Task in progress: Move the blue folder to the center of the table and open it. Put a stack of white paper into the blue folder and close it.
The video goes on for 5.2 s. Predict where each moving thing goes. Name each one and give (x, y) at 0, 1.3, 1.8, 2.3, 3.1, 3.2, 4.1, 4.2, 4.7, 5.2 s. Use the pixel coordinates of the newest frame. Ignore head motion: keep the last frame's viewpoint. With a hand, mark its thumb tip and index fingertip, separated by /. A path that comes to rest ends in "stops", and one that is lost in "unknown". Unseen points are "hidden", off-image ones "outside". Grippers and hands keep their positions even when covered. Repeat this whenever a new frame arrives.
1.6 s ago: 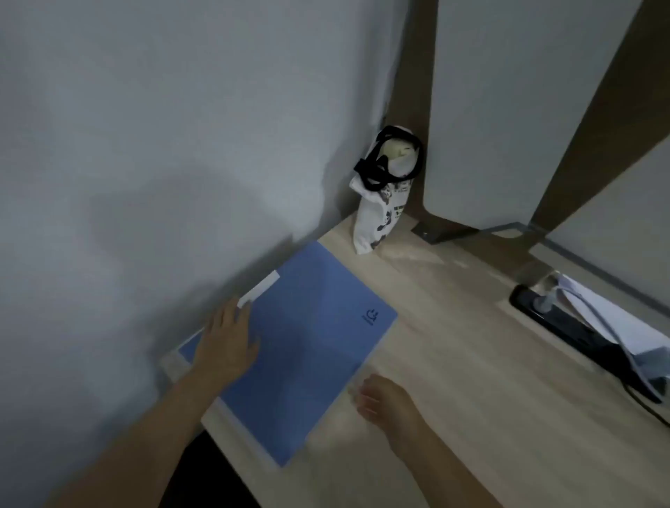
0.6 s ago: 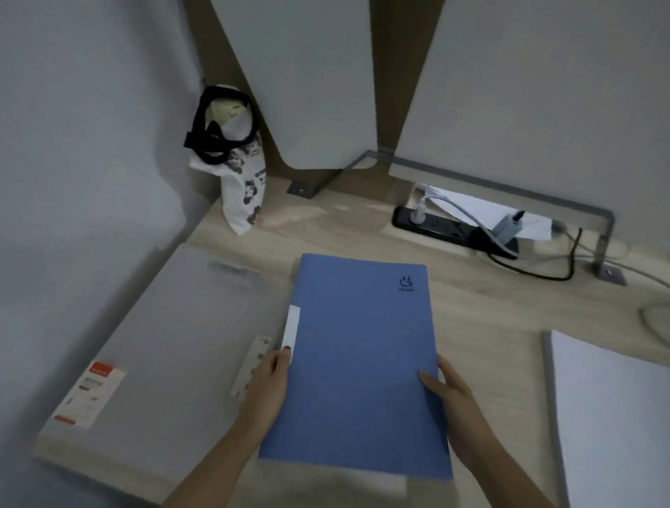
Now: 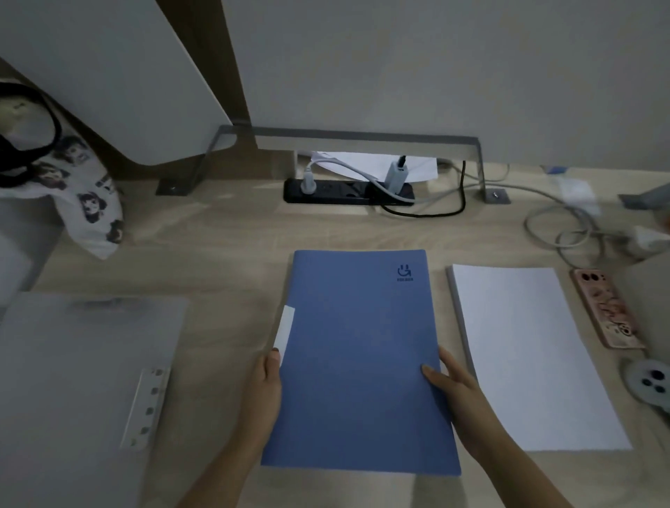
blue folder: (360, 354) (383, 337) (324, 350) (310, 352) (310, 348) stops
stack of white paper: (532, 354) (532, 354) (532, 354) (532, 354) (532, 354) (532, 354) (532, 354) (532, 354) (539, 349) (553, 348)
left hand: (272, 347)/(283, 369) (327, 330)/(325, 321) unknown
right hand: (419, 363)/(415, 336) (441, 329)/(423, 328) (302, 359)/(316, 326) (290, 369)/(308, 344) (295, 378)/(313, 344) (295, 388)/(306, 354) (500, 350)/(494, 330) (500, 355)/(494, 335) (496, 353)/(493, 334) (499, 338)/(497, 327)

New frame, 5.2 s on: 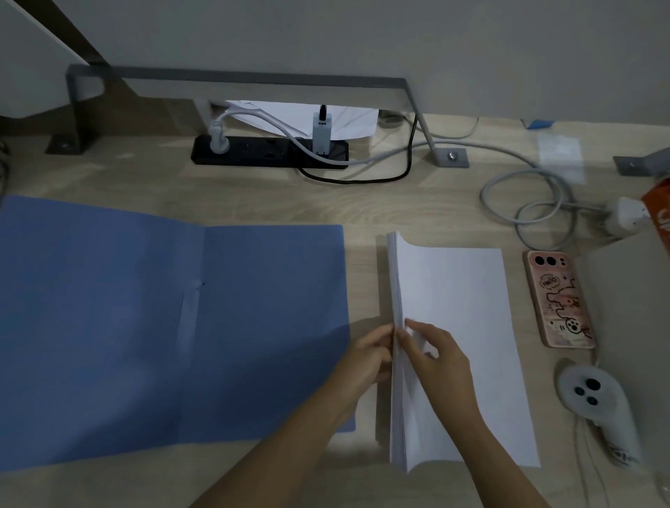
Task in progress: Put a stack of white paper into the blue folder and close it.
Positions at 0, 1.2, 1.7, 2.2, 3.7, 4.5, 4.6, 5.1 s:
blue folder: (188, 330) (188, 330) (188, 330) (188, 330) (187, 329) (164, 338) (173, 337) (288, 326)
stack of white paper: (459, 351) (461, 350) (453, 352) (447, 350) (287, 319) (285, 322) (283, 323) hidden
left hand: (386, 357)/(407, 330) (393, 331)/(388, 309) (409, 313)/(380, 304) (382, 327)/(387, 315) (18, 338)/outside outside outside/(43, 303) (204, 355)/(183, 343)
right hand: (400, 334)/(407, 319) (416, 333)/(413, 325) (419, 343)/(409, 328) (436, 340)/(453, 318) (313, 326)/(308, 311) (315, 328)/(315, 316) (314, 329)/(315, 316) (339, 301)/(305, 324)

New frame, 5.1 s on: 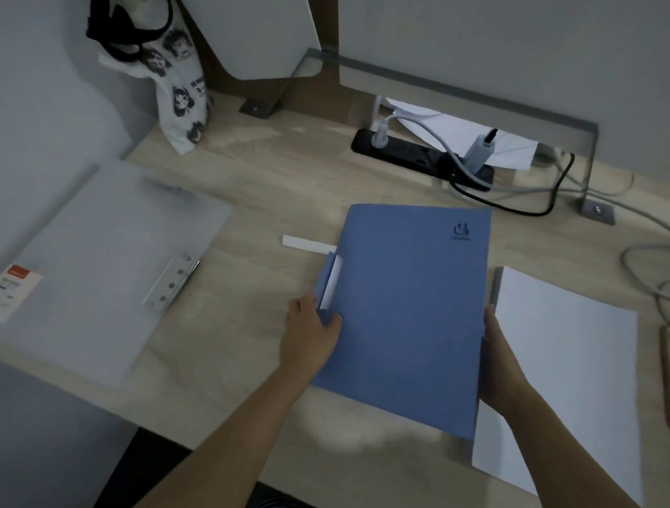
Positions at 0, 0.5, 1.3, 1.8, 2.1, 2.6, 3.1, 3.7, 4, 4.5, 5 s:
blue folder: (406, 314) (396, 313) (396, 313) (393, 319) (394, 316) (394, 311) (395, 309) (395, 310) (401, 305) (390, 294) (377, 282)
left hand: (338, 312)/(316, 296) (333, 302)/(326, 315) (334, 304)/(338, 303) (335, 286)/(342, 305) (338, 288)/(335, 310) (337, 287)/(332, 308) (340, 256)/(326, 243) (340, 262)/(326, 260) (342, 276)/(332, 272) (336, 269)/(333, 268) (315, 249)/(321, 245)
right hand: (478, 306)/(434, 317) (449, 328)/(435, 319) (440, 322)/(438, 307) (438, 333)/(437, 321) (438, 332)/(460, 329) (349, 282)/(344, 270) (354, 286)/(350, 269) (354, 294)/(350, 269) (354, 291)/(355, 264) (426, 289)/(458, 271) (422, 283)/(416, 280)

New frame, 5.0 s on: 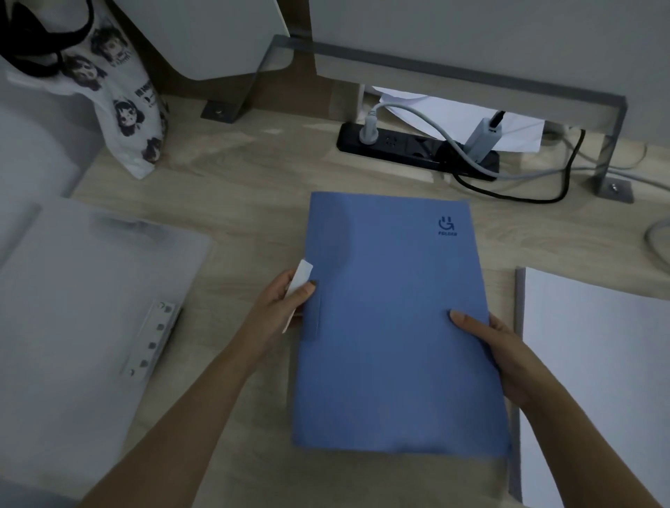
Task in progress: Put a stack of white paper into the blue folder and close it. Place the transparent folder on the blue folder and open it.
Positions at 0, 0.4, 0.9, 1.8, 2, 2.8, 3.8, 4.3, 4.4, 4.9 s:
blue folder: (396, 319) (396, 334) (395, 328) (294, 289) (287, 290) stops
transparent folder with metal clips: (86, 333) (86, 333) (86, 333) (86, 333) (86, 333) (83, 347) (417, 347) (404, 339) (368, 339) (305, 303)
left hand: (314, 281)/(321, 274) (311, 282)/(326, 288) (344, 273)/(351, 270) (295, 298)/(277, 268) (259, 287)/(246, 261) (69, 298)/outside (347, 287)/(335, 289) (359, 286)/(343, 273) (339, 286)/(350, 266) (145, 249)/(169, 251)
right hand: (447, 313)/(436, 304) (448, 319)/(442, 307) (442, 320)/(430, 314) (366, 304)/(383, 270) (326, 307)/(332, 264) (164, 344)/(163, 318) (482, 339)/(486, 321) (524, 306)/(477, 283) (440, 294)/(412, 258) (292, 315)/(316, 264)

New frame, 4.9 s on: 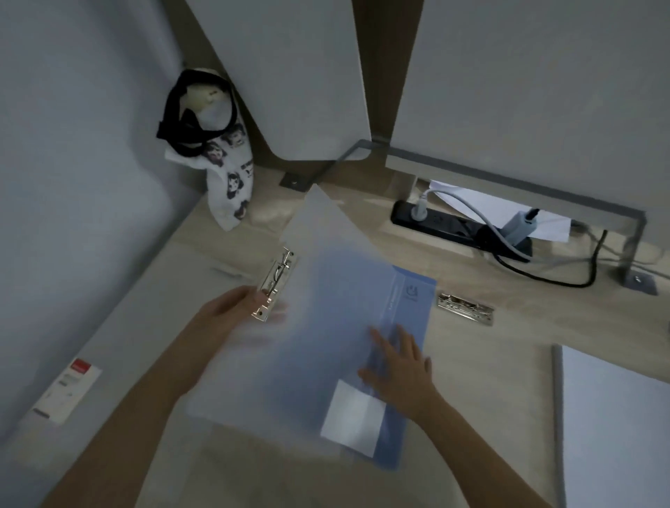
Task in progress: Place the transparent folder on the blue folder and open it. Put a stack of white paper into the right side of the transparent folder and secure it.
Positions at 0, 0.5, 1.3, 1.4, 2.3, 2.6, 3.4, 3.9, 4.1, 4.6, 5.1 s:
stack of white paper: (618, 435) (618, 435) (618, 435) (618, 435) (618, 435) (618, 435) (618, 435) (618, 435) (618, 435) (663, 495) outside
left hand: (270, 299)/(281, 301) (233, 327)/(246, 328) (245, 275)/(256, 297) (255, 261)/(258, 289) (414, 321)/(411, 302) (423, 333)/(414, 305) (421, 330)/(413, 304) (527, 400)/(552, 392) (588, 457)/(574, 439) (575, 432)/(567, 437) (632, 469)/(629, 448)
right hand: (354, 365)/(374, 321) (362, 384)/(394, 332) (360, 369)/(386, 364) (360, 370)/(384, 367) (440, 305)/(448, 284) (448, 315)/(443, 300) (539, 320)/(539, 311) (628, 455)/(611, 433) (600, 479)/(592, 451) (605, 454)/(597, 435) (641, 465)/(621, 445)

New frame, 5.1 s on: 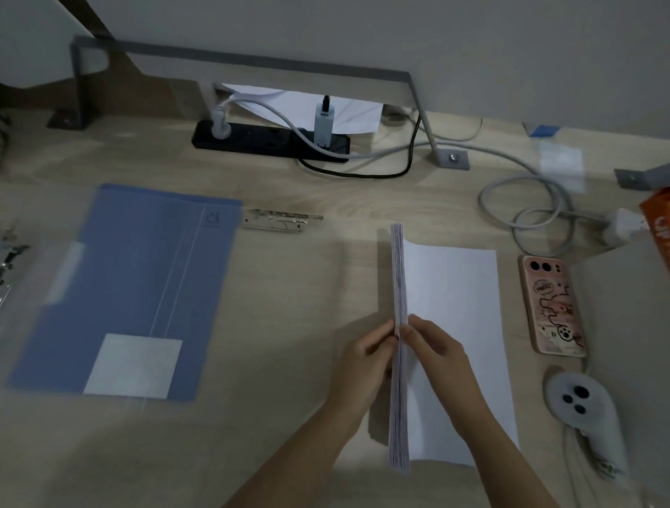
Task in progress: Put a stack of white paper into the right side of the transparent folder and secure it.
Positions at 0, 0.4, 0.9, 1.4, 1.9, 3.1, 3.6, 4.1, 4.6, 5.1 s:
stack of white paper: (452, 348) (455, 351) (451, 351) (452, 352) (412, 349) (434, 348) (330, 342) (240, 320) (224, 310) (228, 310)
left hand: (396, 334)/(403, 316) (395, 335)/(402, 315) (385, 337)/(390, 315) (390, 326)/(378, 304) (367, 328)/(372, 310) (380, 338)/(373, 310) (282, 306)/(274, 290) (199, 295)/(194, 309) (181, 285)/(177, 296) (182, 285)/(177, 297)
right hand: (403, 328)/(395, 315) (408, 327)/(396, 317) (403, 329)/(400, 315) (408, 331)/(396, 329) (467, 329)/(496, 307) (489, 328)/(498, 311) (398, 322)/(401, 309) (318, 310)/(316, 318) (315, 300)/(309, 318) (320, 299)/(312, 316)

